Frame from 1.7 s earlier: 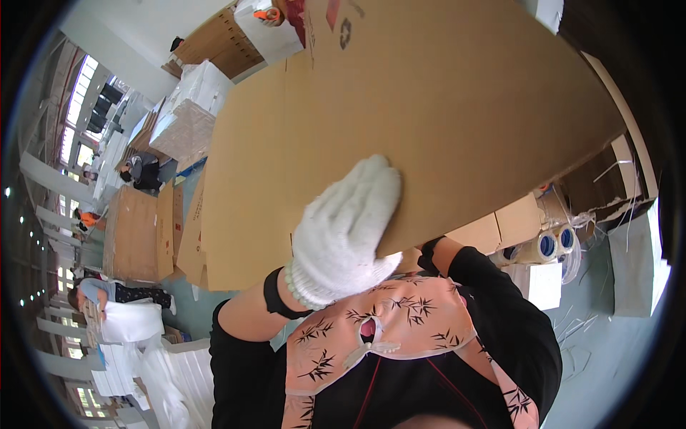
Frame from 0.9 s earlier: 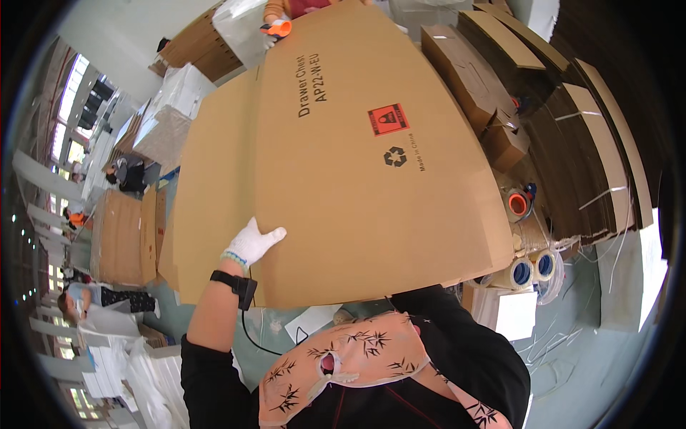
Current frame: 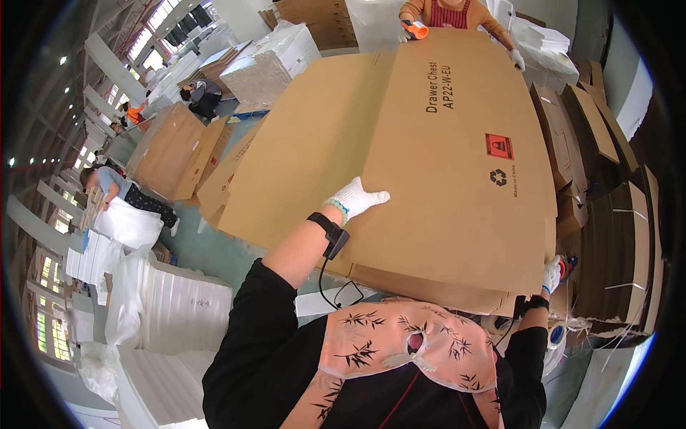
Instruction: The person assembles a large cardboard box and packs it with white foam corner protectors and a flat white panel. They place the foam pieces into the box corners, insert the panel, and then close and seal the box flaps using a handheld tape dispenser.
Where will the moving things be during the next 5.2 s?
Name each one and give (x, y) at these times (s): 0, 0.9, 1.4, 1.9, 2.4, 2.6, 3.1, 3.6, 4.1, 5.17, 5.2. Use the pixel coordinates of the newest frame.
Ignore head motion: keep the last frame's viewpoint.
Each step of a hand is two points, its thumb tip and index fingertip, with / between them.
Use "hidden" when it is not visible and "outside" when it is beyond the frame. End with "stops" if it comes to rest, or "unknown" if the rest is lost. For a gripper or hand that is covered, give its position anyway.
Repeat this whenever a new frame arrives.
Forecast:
large cardboard box: (450, 166) (474, 191) (463, 189) (452, 197) (471, 166) (467, 168) (460, 151) (454, 150) (449, 159) (438, 141) (439, 142)
orange and blue tape dispenser: (566, 265) (566, 265) (566, 265) (568, 275) (558, 216) (552, 260) (457, 258) (361, 251) (373, 184) (575, 283) (576, 281)
left hand: (387, 196)/(370, 184) (369, 186)/(361, 181) (383, 193)/(400, 163) (377, 197)/(398, 167) (407, 210)/(414, 178) (410, 214)/(416, 182) (436, 217)/(450, 184) (457, 228)/(473, 196) (419, 226)/(436, 195) (347, 211)/(337, 204) (336, 207)/(325, 207)
right hand: (541, 262)/(555, 261) (530, 251)/(541, 231) (532, 239)/(544, 232) (569, 281)/(567, 277) (556, 205)/(545, 198) (560, 255)/(549, 247) (493, 252)/(489, 247) (380, 243)/(387, 235) (382, 195)/(393, 191) (578, 290)/(578, 287) (580, 286)/(581, 283)

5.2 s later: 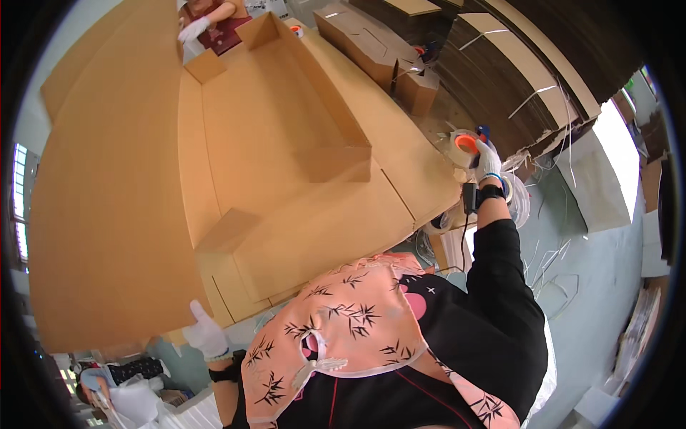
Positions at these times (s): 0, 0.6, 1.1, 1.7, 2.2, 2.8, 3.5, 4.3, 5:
large cardboard box: (220, 161) (219, 156) (242, 149) (239, 145) (229, 158) (237, 153) (240, 161) (243, 151) (247, 146)
small cardboard corner insert: hidden hidden (430, 115) (344, 134) (410, 127) (229, 234) (318, 171) (360, 148) (360, 148)
left hand: (193, 301)/(192, 303) (160, 348)/(169, 336) (184, 271)/(164, 251) (296, 223)/(284, 220) (199, 262)/(182, 255) (221, 240)/(200, 230) (227, 250)/(207, 227) (213, 280)/(203, 275) (208, 281)/(200, 275)
right hand: (479, 140)/(478, 136) (436, 118)/(446, 95) (448, 113)/(448, 109) (362, 157)/(360, 170) (459, 131)/(438, 128) (225, 234)/(244, 226) (336, 147)/(326, 145) (559, 119)/(583, 125) (568, 129)/(578, 124)

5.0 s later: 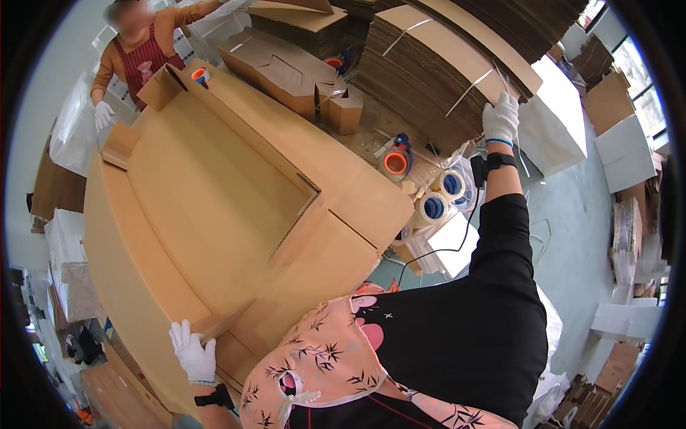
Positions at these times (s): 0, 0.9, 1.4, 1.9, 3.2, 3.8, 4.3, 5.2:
large cardboard box: (204, 209) (199, 215) (201, 212) (201, 212) (225, 227) (204, 183) (194, 188) (225, 188)
short cardboard strip: (450, 56) (447, 41) (514, 23) (153, 219) (258, 258) (237, 211) stops
left hand: (212, 345)/(202, 342) (212, 346)/(202, 344) (203, 348)/(187, 325) (132, 274)/(139, 264) (226, 319)/(211, 311) (205, 296)/(190, 284) (210, 297)/(195, 268) (292, 313)/(279, 297)
right hand: (493, 104)/(502, 97) (504, 84)/(507, 82) (547, 57)/(543, 55) (287, 158)/(280, 145) (292, 214)/(283, 204) (429, 326)/(435, 323) (463, 336)/(463, 337) (490, 323)/(497, 327)

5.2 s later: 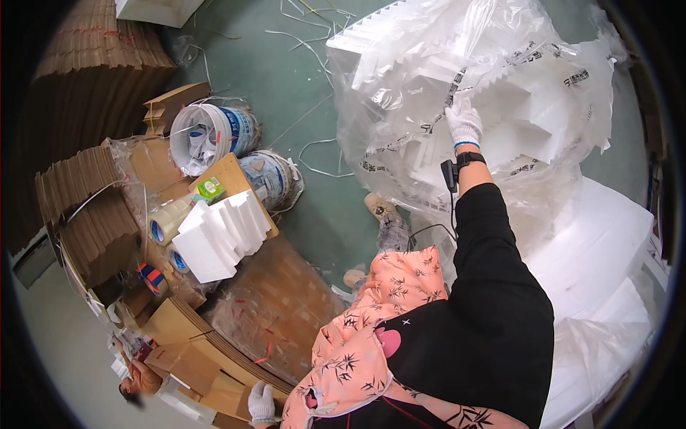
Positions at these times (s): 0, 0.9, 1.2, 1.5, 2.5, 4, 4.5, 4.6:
large cardboard box: (198, 381) (220, 391) (220, 391) (220, 391) (220, 391) (246, 388) stops
white foam corner protector: hidden (460, 157) (386, 173) (236, 406) (219, 400) (264, 425) stops
white foam corner protector: hidden (472, 142) (379, 137) (211, 394) (208, 395) (208, 401) (185, 384) (186, 385)
left hand: (269, 389)/(262, 384) (287, 388)/(281, 382) (273, 387)/(266, 376) (241, 428)/(224, 414) outside (281, 424)/(277, 427) stops
right hand: (447, 110)/(464, 96) (481, 171)/(487, 172) (419, 182)/(408, 166) (220, 390)/(208, 379) (216, 397)/(215, 400) (206, 408)/(212, 409) (192, 389)/(184, 393) (184, 369)/(172, 369)

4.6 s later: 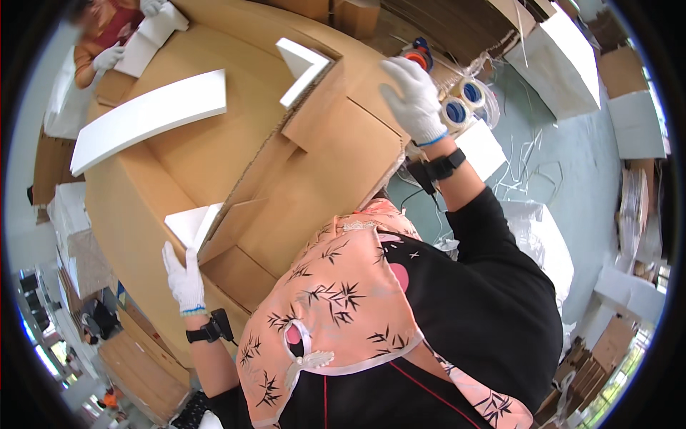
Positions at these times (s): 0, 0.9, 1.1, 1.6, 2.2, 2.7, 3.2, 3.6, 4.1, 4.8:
large cardboard box: (209, 161) (225, 170) (226, 167) (216, 159) (207, 140) (194, 118) (187, 117) (200, 109) stops
small flat foam slab: hidden (499, 138) (505, 70) (234, 158) (247, 151) stops
long creased cardboard strip: hidden hidden hidden outside outside outside outside outside (205, 153) (176, 163)
left hand: (188, 251)/(165, 245) (175, 237)/(173, 236) (185, 234)/(175, 235) (196, 228)/(173, 228) (192, 236)/(174, 236) (190, 262)/(176, 267) (191, 266)/(182, 271) (141, 286)/(131, 268) (119, 366)/(99, 329) (139, 317)/(132, 314)
right hand: (384, 88)/(386, 67) (496, 158)/(508, 156) (519, 112)/(530, 109) (266, 118)/(252, 112) (437, 64)/(436, 41) (529, 4)/(545, 13) outside outside (411, 7)/(398, 14) (403, 18)/(337, 43)

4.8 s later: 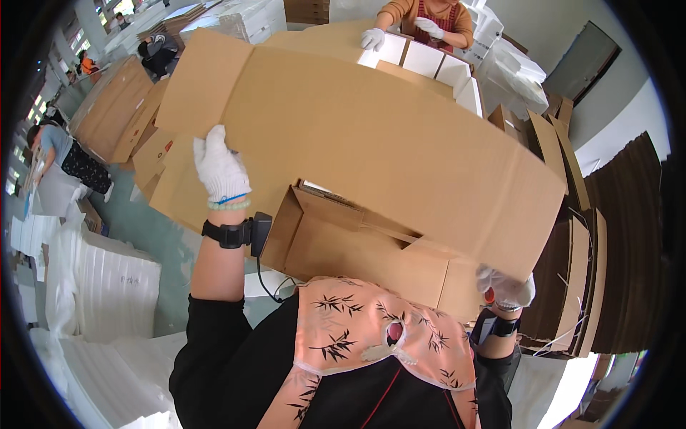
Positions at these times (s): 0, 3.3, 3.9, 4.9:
large cardboard box: (354, 231) (220, 226) (357, 157) (359, 158)
long creased cardboard strip: (370, 145) (363, 183) stops
large flat white panel: hidden (347, 113) (406, 128) (401, 144)
left hand: (218, 126)/(216, 115) (270, 295)/(263, 271) (346, 200)/(340, 188) (265, 239)/(263, 218)
right hand: (533, 279)/(502, 248) (437, 233)/(433, 216) (454, 209)/(451, 198) (460, 218)/(460, 210)

